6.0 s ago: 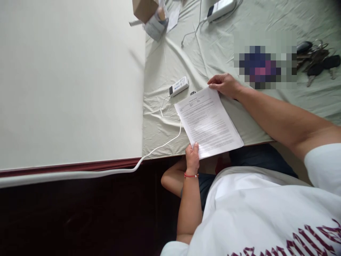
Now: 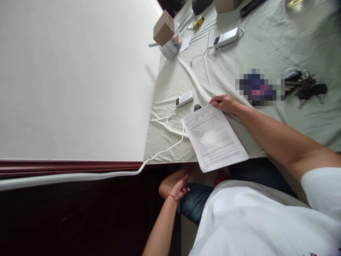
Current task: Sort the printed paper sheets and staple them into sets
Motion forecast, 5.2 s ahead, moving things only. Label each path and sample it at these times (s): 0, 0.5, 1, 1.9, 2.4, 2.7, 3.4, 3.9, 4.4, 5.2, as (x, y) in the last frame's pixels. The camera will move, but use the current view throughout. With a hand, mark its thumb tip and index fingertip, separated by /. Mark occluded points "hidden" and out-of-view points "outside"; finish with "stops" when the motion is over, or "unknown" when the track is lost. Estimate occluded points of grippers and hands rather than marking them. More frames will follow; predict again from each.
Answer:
stack of printed paper sheets: (214, 138) (215, 139) (218, 143) (219, 139) (215, 136) (218, 141) (214, 138) (212, 140) (209, 145) (212, 142)
left hand: (191, 175)/(189, 178) (198, 177)/(196, 177) (206, 166)/(208, 165) (203, 166)/(206, 165) (197, 165)/(201, 165) (198, 164)/(200, 162) (189, 165)/(185, 165) (195, 168)/(193, 169) (195, 167)/(197, 166) (195, 166)/(194, 170)
right hand: (211, 105)/(209, 105) (209, 106)/(210, 106) (209, 109)/(209, 110) (216, 101)/(215, 102) (220, 98)/(219, 100) (215, 110)/(214, 108) (219, 103)/(221, 102) (215, 107)/(218, 104) (211, 113)/(212, 111) (213, 109)/(214, 106)

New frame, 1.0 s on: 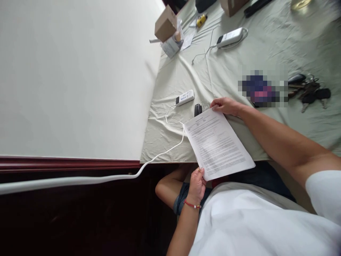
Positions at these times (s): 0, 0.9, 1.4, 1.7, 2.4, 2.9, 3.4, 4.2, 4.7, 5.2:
stack of printed paper sheets: (218, 144) (219, 141) (215, 137) (218, 142) (214, 139) (212, 141) (209, 146) (212, 143) (226, 148) (220, 143)
left hand: (205, 167)/(207, 166) (203, 167)/(205, 166) (196, 166)/(199, 166) (197, 165)/(199, 163) (188, 166)/(184, 165) (194, 169)/(192, 169) (195, 168)/(196, 167) (194, 167)/(193, 171) (195, 169)/(190, 166) (195, 170)/(195, 168)
right hand: (210, 109)/(210, 110) (218, 101)/(216, 102) (221, 99)/(220, 100) (216, 111)/(215, 108) (221, 104)/(223, 102) (217, 107)/(219, 104) (212, 114)/(213, 111) (214, 109)/(215, 107) (217, 111)/(217, 108) (216, 109)/(218, 105)

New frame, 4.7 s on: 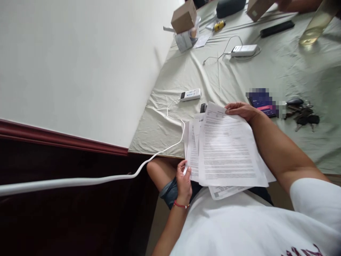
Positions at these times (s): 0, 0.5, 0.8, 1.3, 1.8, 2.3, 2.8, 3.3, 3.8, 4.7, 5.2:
stack of printed paper sheets: (226, 150) (221, 145) (211, 142) (211, 144) (219, 146) (228, 148) (227, 149) (224, 150) (216, 145) stops
left hand: (192, 166)/(186, 162) (192, 166)/(191, 165) (190, 166)/(194, 166) (192, 166)/(191, 164) (195, 168)/(187, 163) (194, 167)/(191, 166) (201, 170)/(194, 166) (205, 172)/(194, 166) (200, 169)/(188, 161) (193, 165)/(191, 165) (201, 164)/(200, 164)
right hand: (226, 114)/(225, 111) (225, 112)/(226, 109) (221, 113)/(220, 110) (219, 110)/(220, 110) (228, 109)/(228, 107) (230, 108)/(230, 106) (228, 111)/(227, 109) (226, 113)/(225, 112) (221, 111)/(222, 110) (222, 117)/(222, 115) (222, 115)/(222, 114)

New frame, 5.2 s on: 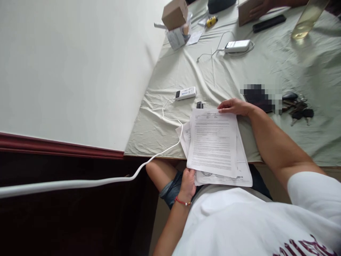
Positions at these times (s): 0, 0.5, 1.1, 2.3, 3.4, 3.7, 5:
stack of printed paper sheets: (214, 146) (214, 149) (211, 149) (212, 151) (214, 153) (219, 137) (206, 130)
left hand: (198, 165)/(198, 164) (195, 163)/(197, 164) (190, 163)/(195, 162) (194, 162)/(198, 156) (206, 168)/(210, 163) (208, 160)/(213, 152) (189, 136)/(187, 127)
right hand: (218, 113)/(218, 112) (223, 118)/(228, 118) (217, 116)/(214, 116) (219, 110)/(224, 111) (218, 146)/(219, 144) (231, 146)/(230, 141) unknown

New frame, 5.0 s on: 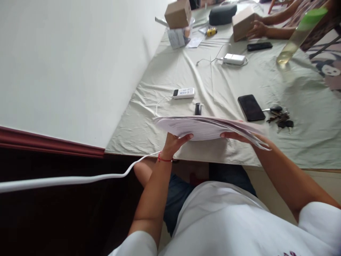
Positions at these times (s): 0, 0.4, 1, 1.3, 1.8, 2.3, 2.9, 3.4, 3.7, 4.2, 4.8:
stack of printed paper sheets: (210, 129) (208, 125) (207, 129) (209, 128) (209, 137) (210, 145) (213, 150) (215, 150) (215, 147) stops
left hand: (194, 134)/(189, 125) (197, 138)/(192, 127) (196, 143)/(193, 130) (197, 144)/(197, 137) (196, 142)/(199, 139) (188, 138)/(193, 137) (188, 135)/(191, 135) (195, 130)/(196, 133) (195, 130)/(196, 132) (193, 129)/(195, 131) (196, 128)/(196, 130)

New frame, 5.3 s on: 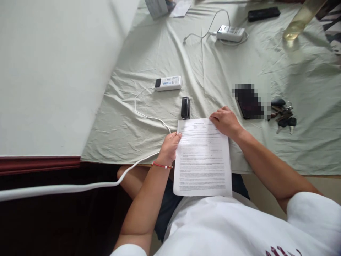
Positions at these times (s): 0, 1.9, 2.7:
stack of printed paper sheets: (203, 156) (205, 154) (194, 160)
small black stapler: (185, 107) (182, 108) (182, 115)
left hand: (187, 132)/(186, 135) (186, 139)/(184, 147) (173, 152)/(171, 159)
right hand: (211, 116)/(209, 121) (172, 104)/(174, 106) (248, 185)/(248, 187)

